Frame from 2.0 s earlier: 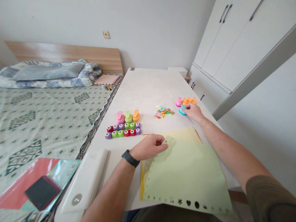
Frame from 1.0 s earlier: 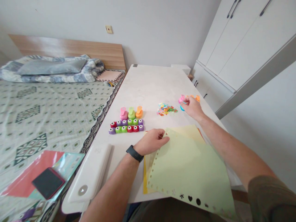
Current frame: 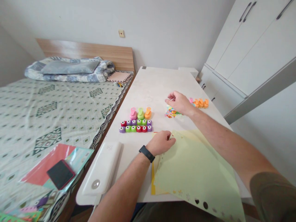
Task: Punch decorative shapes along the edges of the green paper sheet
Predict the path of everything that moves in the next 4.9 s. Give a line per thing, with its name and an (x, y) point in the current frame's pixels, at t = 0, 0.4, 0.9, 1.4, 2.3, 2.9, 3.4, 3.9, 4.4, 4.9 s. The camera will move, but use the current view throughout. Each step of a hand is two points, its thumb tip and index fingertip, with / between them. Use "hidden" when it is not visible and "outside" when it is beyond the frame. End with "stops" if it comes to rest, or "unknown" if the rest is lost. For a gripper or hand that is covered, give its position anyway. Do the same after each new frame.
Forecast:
light green paper sheet: (197, 171) (196, 171) (193, 171) (190, 171) (195, 158) (193, 158) stops
pink craft punch: (133, 114) (133, 114) (133, 115) (129, 103) (186, 123) (187, 126) (186, 130) stops
right hand: (166, 100)/(168, 99) (147, 106)/(150, 101) (128, 112)/(135, 110) (126, 106)/(131, 104) (189, 122)/(185, 117) (190, 123)/(185, 120) (189, 129)/(183, 123) stops

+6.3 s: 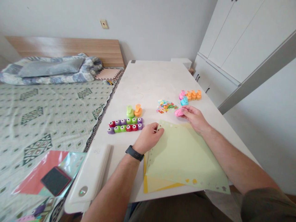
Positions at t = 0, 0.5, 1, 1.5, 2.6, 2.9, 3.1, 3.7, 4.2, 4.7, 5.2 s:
pink craft punch: (179, 112) (181, 112) (181, 112) (182, 110) (185, 110) (182, 110) (181, 110) (176, 124) (182, 111) (180, 113) (187, 109)
left hand: (163, 129)/(159, 134) (164, 129)/(159, 135) (164, 130)/(160, 135) (163, 130)/(160, 135) (163, 130)/(160, 135) (166, 133)/(162, 138) (169, 140)/(164, 145) (172, 146)/(166, 149) (171, 145)/(166, 149) stops
right hand: (182, 110)/(182, 107) (185, 107)/(184, 109) (184, 107)/(183, 109) (189, 104)/(184, 107) (191, 104)/(185, 110) (187, 105)/(183, 109) (185, 107)/(182, 109) (180, 114)/(175, 121) (188, 105)/(182, 110) (184, 108)/(181, 111) (193, 102)/(188, 107)

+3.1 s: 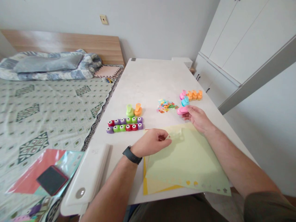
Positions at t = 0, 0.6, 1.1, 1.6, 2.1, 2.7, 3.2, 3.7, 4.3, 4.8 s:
light green paper sheet: (185, 160) (187, 161) (187, 160) (187, 161) (186, 162) (186, 163) (186, 163) (186, 163) (183, 165) (185, 163)
pink craft punch: (183, 110) (178, 125) (184, 112) (182, 114) (189, 109) (196, 104) (192, 104) stops
lime green craft punch: (130, 111) (130, 111) (130, 111) (130, 111) (130, 111) (130, 111) (130, 111) (130, 111) (128, 111) (149, 98)
left hand: (171, 141)/(165, 146) (174, 147)/(167, 150) (172, 146)/(167, 150) (172, 145)/(166, 149) (172, 145)/(166, 149) (173, 145)/(165, 149) (173, 145)/(164, 148) (172, 143)/(161, 146) (170, 142)/(161, 145) (166, 136)/(161, 140)
right hand: (187, 107)/(184, 109) (182, 115)/(177, 121) (190, 105)/(183, 110) (185, 108)/(183, 111) (194, 102)/(190, 107) (196, 101)/(198, 105) (190, 99)/(193, 104) (160, 96)/(162, 92) (124, 113)/(129, 107) (150, 100)/(156, 99)

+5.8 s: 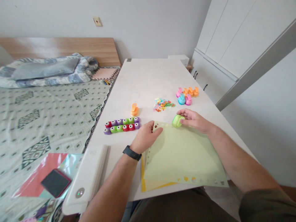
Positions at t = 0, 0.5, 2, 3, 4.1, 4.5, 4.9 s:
right hand: (180, 121)/(178, 115) (180, 125)/(175, 118) stops

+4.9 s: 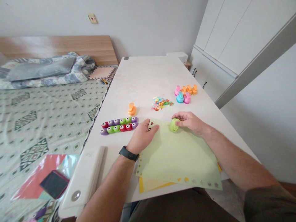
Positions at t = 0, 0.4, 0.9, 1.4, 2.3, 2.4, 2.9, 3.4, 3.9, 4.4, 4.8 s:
light green paper sheet: (178, 152) (178, 152) (177, 152) (177, 153) (177, 153) (177, 153) (179, 153) (178, 151) (178, 153) (183, 161) (183, 162)
lime green craft punch: (174, 125) (175, 125) (175, 125) (174, 125) (174, 126) (174, 126) (175, 126) (176, 120) (179, 114) (179, 117) (175, 120)
left hand: (159, 126)/(155, 128) (159, 126)/(155, 129) (159, 126)/(156, 128) (159, 126)/(156, 128) (160, 126)/(156, 129) (160, 126)/(156, 128) (160, 126)/(157, 129) (160, 126)/(156, 129) (159, 126)/(155, 129) (163, 138)/(158, 139) (163, 140)/(157, 140)
right hand: (174, 124)/(172, 119) (175, 125)/(172, 119) (175, 127)/(172, 119) (174, 126)/(172, 120) (173, 123)/(171, 120) (172, 123)/(171, 120) (172, 121)/(172, 120) (175, 118)/(173, 115) (182, 107)/(179, 109) (181, 107)/(178, 112) (177, 112)/(174, 114)

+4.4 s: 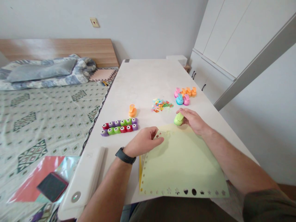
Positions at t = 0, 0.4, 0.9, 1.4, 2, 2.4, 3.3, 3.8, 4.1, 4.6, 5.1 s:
light green paper sheet: (182, 162) (182, 162) (182, 163) (181, 164) (181, 163) (181, 163) (181, 163) (182, 168) (183, 172) stops
lime green craft punch: (179, 119) (174, 121) (178, 115) (179, 114) (180, 114) (183, 112) (184, 111) (187, 109) (194, 104) (193, 101) (191, 100)
left hand: (163, 139)/(158, 141) (163, 141)/(157, 141) (162, 140)/(156, 141) (161, 139)/(156, 140) (161, 139)/(156, 140) (161, 139)/(156, 140) (160, 139)/(156, 140) (162, 145)/(160, 145) (163, 147)/(161, 146) (163, 145)/(160, 144) (161, 142)/(159, 141)
right hand: (181, 109)/(177, 114) (177, 114)/(174, 116) (185, 105)/(181, 109) (186, 104)/(182, 109) (186, 104)/(182, 109) (187, 104)/(181, 110) (191, 101)/(187, 107) (191, 101)/(190, 106) (196, 99)/(197, 100) (193, 96)/(194, 99) (192, 94)/(194, 96)

